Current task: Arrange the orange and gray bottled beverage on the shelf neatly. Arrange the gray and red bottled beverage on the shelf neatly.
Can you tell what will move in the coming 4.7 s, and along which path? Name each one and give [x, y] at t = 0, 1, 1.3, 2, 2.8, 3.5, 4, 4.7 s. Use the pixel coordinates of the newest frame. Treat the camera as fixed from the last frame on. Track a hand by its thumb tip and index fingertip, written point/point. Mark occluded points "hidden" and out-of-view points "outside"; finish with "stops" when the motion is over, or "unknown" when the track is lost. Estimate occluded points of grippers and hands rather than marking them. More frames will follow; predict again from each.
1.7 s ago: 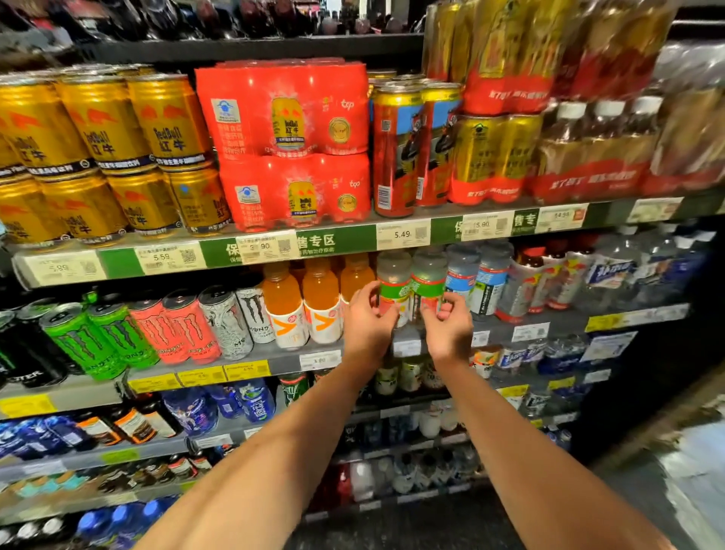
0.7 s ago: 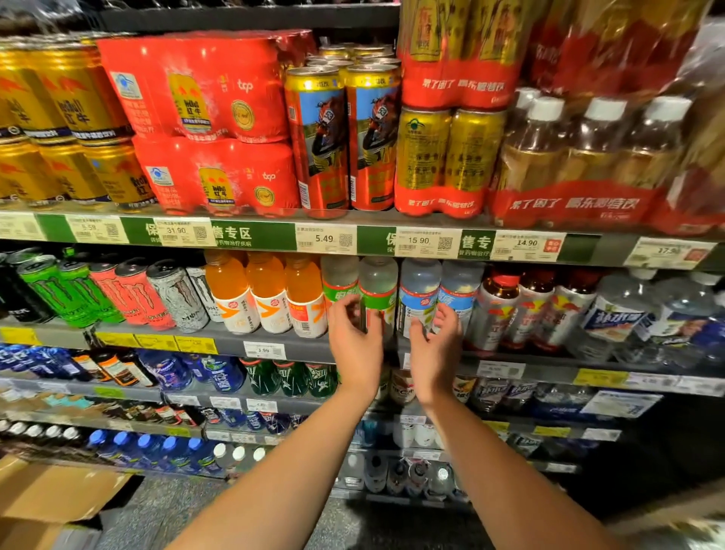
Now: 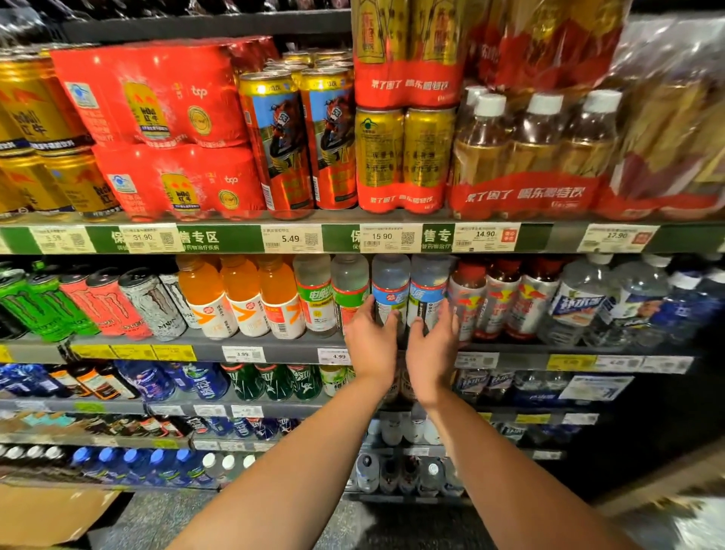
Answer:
cloudy bottle with blue label: [390, 289] [378, 299] stops
silver and red Red Bull bottle: [464, 301] [463, 301] [454, 297] [442, 300] stops
left hand: [394, 309]/[387, 301] [473, 327]/[459, 314] [469, 318]/[449, 309] [574, 327]/[556, 310] [589, 315]/[560, 300] [668, 336]/[645, 323] [657, 342]/[641, 317] [514, 435]/[499, 427]
right hand: [421, 318]/[443, 300] [509, 326]/[517, 321] [511, 328]/[526, 309] [628, 326]/[646, 320] [621, 328]/[630, 314] [688, 320]/[716, 302] [683, 329]/[710, 310] [547, 418]/[552, 418]

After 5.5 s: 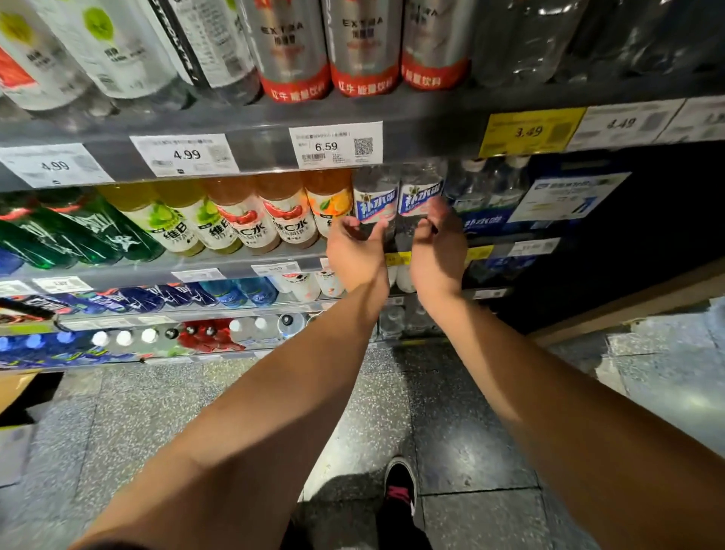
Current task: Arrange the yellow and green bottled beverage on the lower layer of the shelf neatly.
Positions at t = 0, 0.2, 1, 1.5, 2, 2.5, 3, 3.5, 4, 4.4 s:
yellow vitamin drink bottle: [156, 219] [156, 219] [156, 219] [156, 219] [160, 212] [171, 221] stops
yellow vitamin drink bottle: [204, 218] [204, 218] [204, 218] [194, 209] [205, 210] [219, 218] stops
dark green bottle with red stripe: [108, 227] [108, 227] [108, 227] [108, 227] [108, 227] [90, 217] [113, 215] [107, 221] [46, 231] [46, 231]
left hand: [383, 218]/[362, 226] [380, 218]/[360, 224] [258, 224]/[245, 227] [201, 220]/[177, 226] [177, 229]/[152, 213] [25, 258]/outside [39, 246]/[22, 225] [23, 250]/[12, 227] outside outside
right hand: [430, 223]/[432, 206] [419, 227]/[425, 209] [294, 233]/[304, 226] [243, 222]/[259, 221] [197, 242]/[211, 238] [91, 246]/[127, 217] [93, 230]/[145, 212] [101, 243]/[150, 229] outside outside/[3, 225]

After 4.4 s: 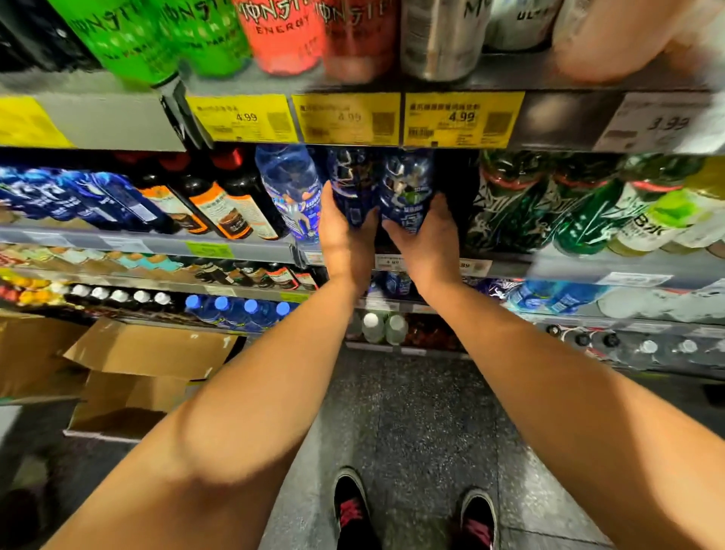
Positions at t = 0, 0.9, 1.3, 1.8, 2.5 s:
blue bottle with lime graphic: [406, 191] [444, 194] [444, 197] [444, 196] [444, 204]
blue bottle with barcode label: [352, 187] [385, 199] stops
blue bottle with peach graphic: [291, 193] [298, 196] [314, 192] [333, 193] [335, 204]
left hand: [376, 213]/[347, 186] [321, 222]/[283, 215] [333, 213]/[308, 206] [354, 220]/[323, 208] [370, 240]/[341, 214]
right hand: [385, 216]/[429, 192] [420, 216]/[463, 213] [422, 216]/[463, 213] [423, 217]/[463, 211] [447, 233]/[469, 214]

